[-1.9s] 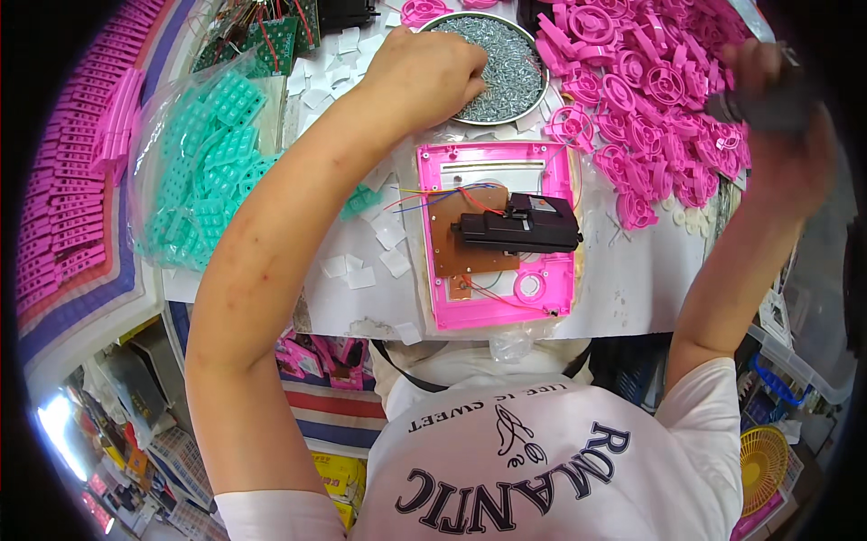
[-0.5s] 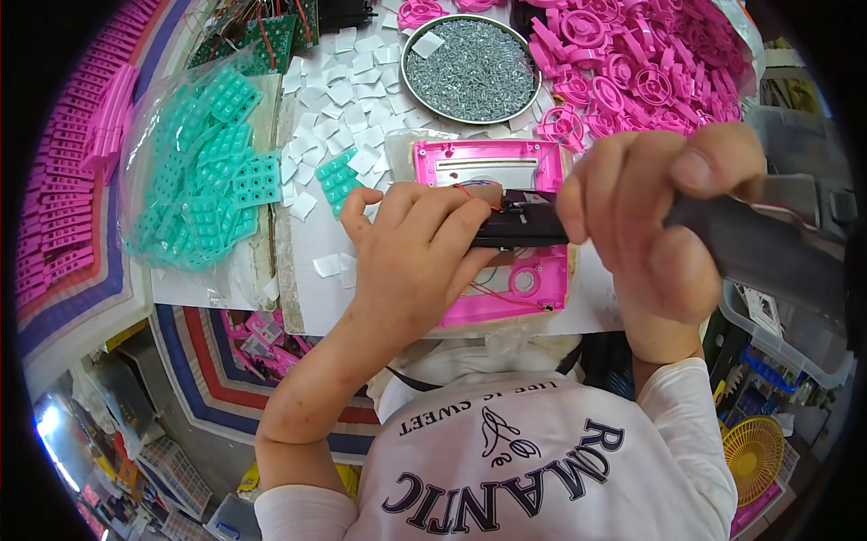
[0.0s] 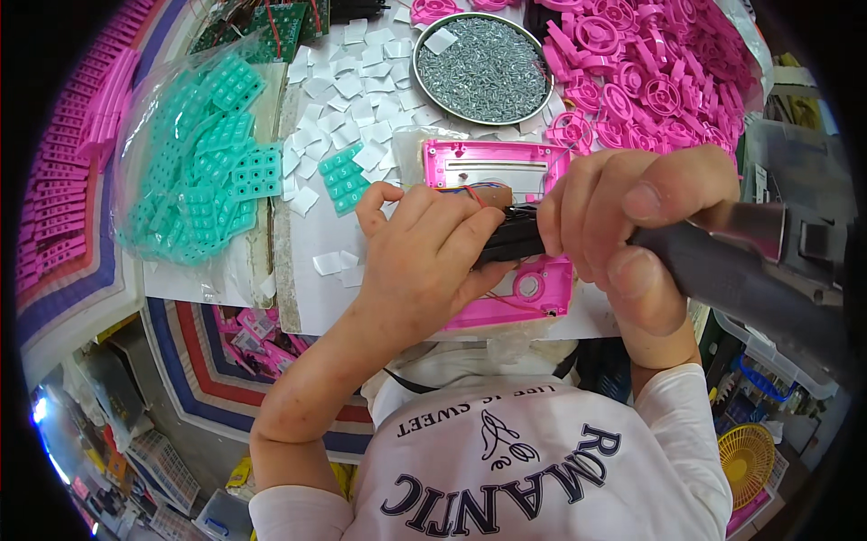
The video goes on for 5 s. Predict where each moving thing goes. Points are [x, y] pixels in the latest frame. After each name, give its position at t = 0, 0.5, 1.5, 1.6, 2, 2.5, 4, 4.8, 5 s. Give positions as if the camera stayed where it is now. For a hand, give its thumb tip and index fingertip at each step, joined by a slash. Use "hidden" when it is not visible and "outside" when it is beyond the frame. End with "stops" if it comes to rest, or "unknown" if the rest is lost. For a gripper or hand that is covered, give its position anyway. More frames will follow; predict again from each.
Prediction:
grey electric screwdriver: [732, 270] [721, 293] [740, 78] stops
black plastic mechanism: [512, 234] [511, 233] [499, 170] [497, 171] [497, 164] [496, 162] [512, 161] [495, 171] [498, 173]
left hand: [495, 265]/[495, 218] [493, 265]/[493, 222] [476, 242]/[436, 172] [487, 238]/[463, 168] [486, 232]/[473, 155] [481, 223]/[472, 149] [520, 189]/[518, 135] [485, 200]/[460, 122] [455, 223]/[437, 156]
right hand: [603, 277]/[638, 181] [543, 290]/[593, 214] [520, 161]/[526, 158] [520, 156]/[539, 166] [586, 179]/[568, 144] [596, 239]/[595, 177] [625, 285]/[618, 269] [540, 199]/[534, 151] [547, 202]/[536, 161]

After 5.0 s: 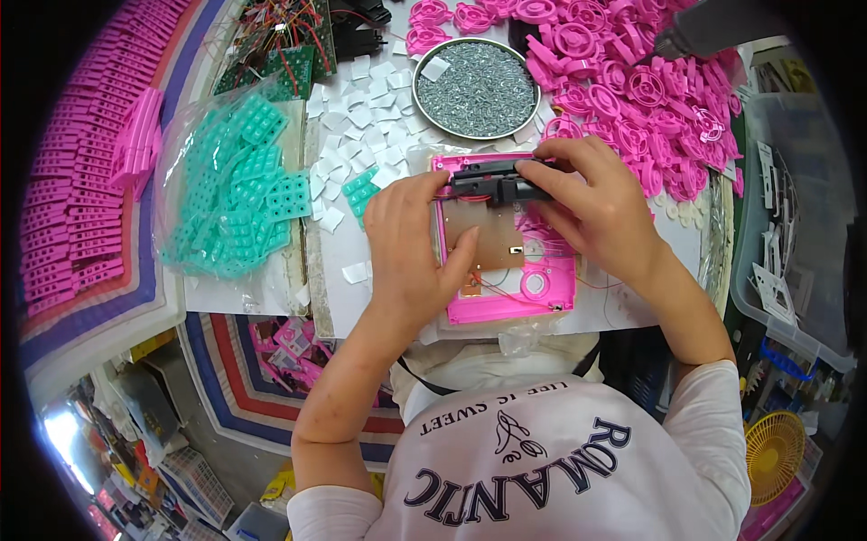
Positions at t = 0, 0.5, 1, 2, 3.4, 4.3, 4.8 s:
grey electric screwdriver: [718, 24] [718, 24] [718, 24] [768, 183] [629, 11] outside outside
black plastic mechanism: [499, 181] [497, 178] [494, 171] [498, 163] [519, 170] hidden hidden
pink plastic ring part: hidden hidden hidden hidden hidden [539, 253] [529, 228]
left hand: [465, 230]/[441, 172] [470, 232]/[452, 168] [472, 178]/[464, 147] [522, 217]/[528, 206] [492, 202]/[494, 164] [510, 296]/[522, 242] [524, 318]/[526, 257]
right hand: [546, 203]/[527, 166] [550, 203]/[526, 164] [541, 195]/[529, 147] [785, 205]/[732, 103] [664, 37]/[610, 9] [556, 240]/[549, 225] [546, 226]/[560, 218]

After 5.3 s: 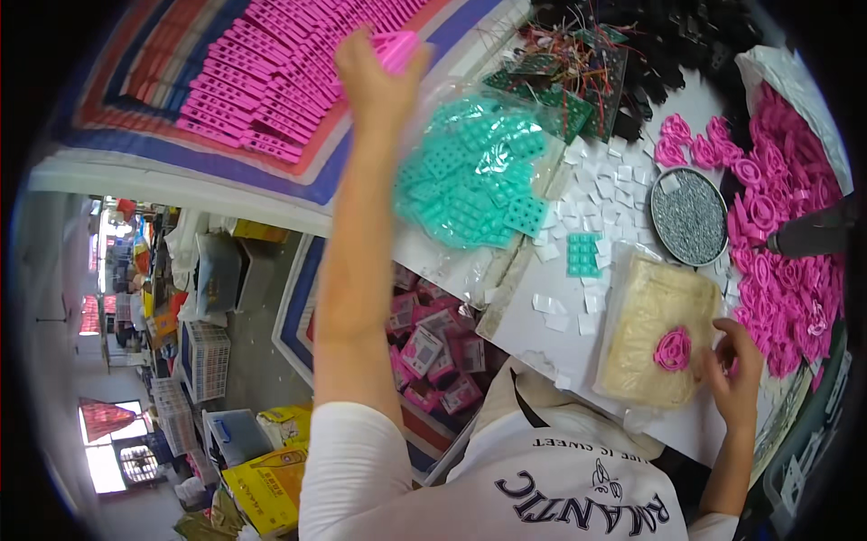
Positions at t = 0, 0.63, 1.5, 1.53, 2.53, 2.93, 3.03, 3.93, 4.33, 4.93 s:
pink toy panel frame: [393, 51] [438, 25] [642, 335] [636, 336] [665, 268] [661, 297] [661, 302] [642, 318] [641, 307] [624, 301]
white printed faceplate: hidden hidden hidden hidden [641, 341] [633, 313] [633, 319] [622, 331] [627, 321] [615, 315]
left hand: [445, 61]/[384, 30] [415, 103]/[402, 86] [615, 321]/[621, 254] [612, 321]/[615, 257] [614, 316]/[600, 249] [605, 330]/[548, 219] [617, 344]/[570, 228] [616, 361]/[576, 259] [604, 333]/[579, 243] [555, 257]/[561, 225]
right hand: [709, 352]/[717, 327] [686, 379]/[708, 325] unknown

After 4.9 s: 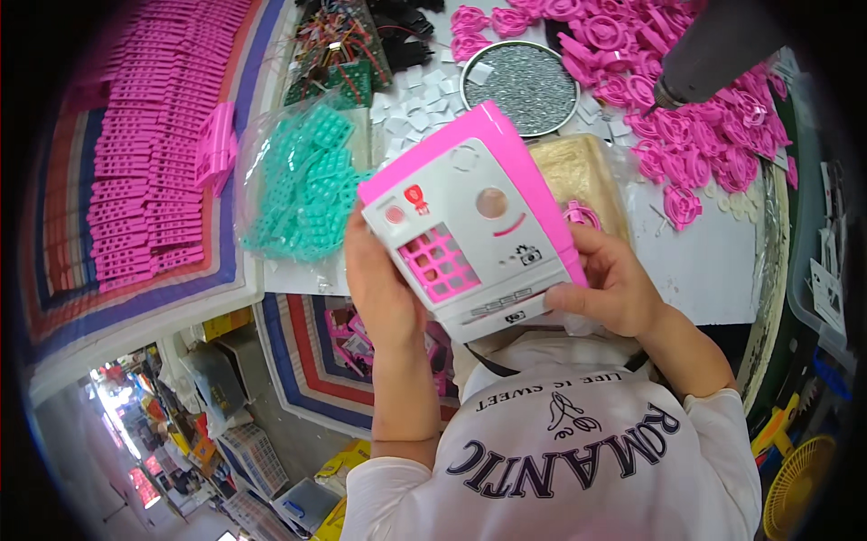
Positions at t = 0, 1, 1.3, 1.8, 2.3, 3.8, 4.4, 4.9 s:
pink plastic ring part: [580, 218] [580, 218] [580, 218] hidden hidden [592, 243] [678, 201] [682, 205]
pink toy panel frame: [470, 220] [534, 203] [538, 151] [551, 222] stops
white printed faceplate: [467, 239] [533, 218] [540, 187] [556, 261] [556, 261] hidden [541, 263] [545, 263]
left hand: [371, 225]/[375, 189] [456, 221]/[458, 235] [451, 183]/[440, 151] [499, 303]/[525, 276] [533, 327]/[547, 261] [548, 289]/[548, 245] [502, 267]/[491, 226] [497, 246]/[514, 220]
right hand: [548, 306]/[522, 240] [596, 221]/[576, 175] [602, 202]/[592, 153] [624, 242]/[591, 190] [612, 251]/[590, 196] [606, 232]/[599, 219] [663, 216]/[659, 182] [571, 328]/[543, 286]

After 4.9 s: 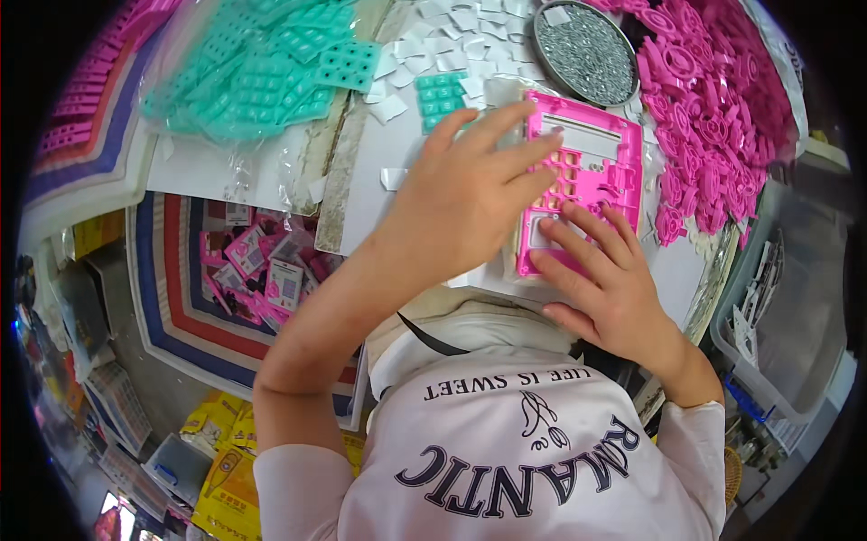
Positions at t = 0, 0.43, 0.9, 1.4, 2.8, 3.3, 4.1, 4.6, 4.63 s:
grey electric screwdriver: [793, 137] [793, 137] [793, 137] [793, 137] hidden hidden [785, 157] [816, 287] [816, 289]
pink toy panel frame: [583, 187] [578, 188] [550, 185] [534, 178] [540, 187] [554, 189] [546, 190] [563, 185] [563, 184]
left hand: [508, 194]/[544, 173] [503, 189]/[538, 177] [513, 289]/[543, 237] [501, 267]/[530, 231] [525, 282]/[563, 217] [552, 268]/[590, 213] [590, 67]/[574, 53] [598, 245]/[610, 239] [598, 245]/[611, 240]
right hand: [552, 308]/[543, 256] [542, 309]/[534, 261] [720, 230]/[723, 217] [688, 250]/[707, 234] [604, 212]/[610, 206] [600, 205]/[616, 202] [816, 133]/[793, 82] [785, 334]/[793, 259] [783, 335]/[791, 260]

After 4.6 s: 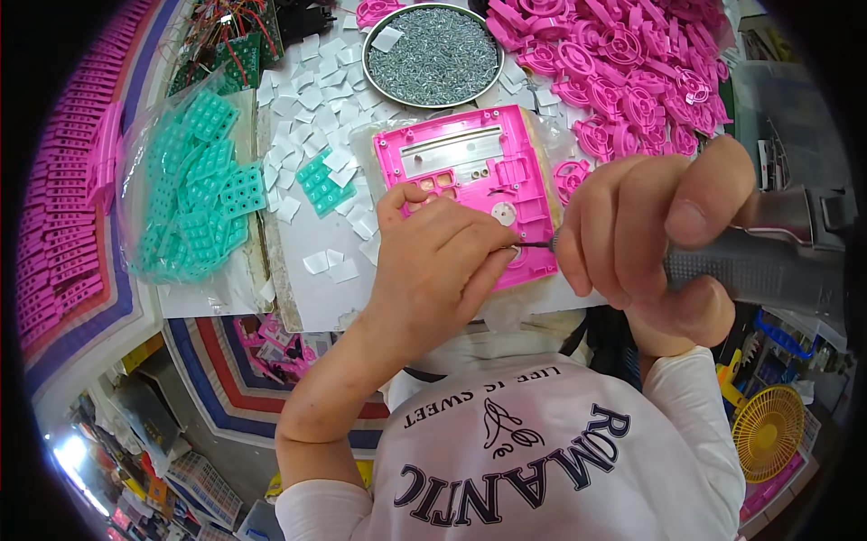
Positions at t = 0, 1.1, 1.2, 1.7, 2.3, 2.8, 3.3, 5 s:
grey electric screwdriver: [738, 257] [685, 148] [731, 132] [736, 61] outside stops
teal rubber keypad: [327, 181] [327, 181] [327, 181] [302, 170] [376, 290] [467, 265] [432, 209] [429, 215]
left hand: [503, 254]/[509, 246] [490, 247]/[498, 231] [473, 239]/[484, 216] [291, 197]/[283, 181] [351, 314]/[343, 323] [359, 299]/[343, 274] [346, 298]/[339, 275] [262, 51]/[258, 55]
right hand: [702, 340]/[688, 205] [535, 215]/[512, 144] [628, 178]/[588, 82] [729, 76]/[754, 47] [418, 269]/[369, 235] [480, 255]/[469, 231] [452, 208]/[429, 154] [337, 41]/[361, 50]

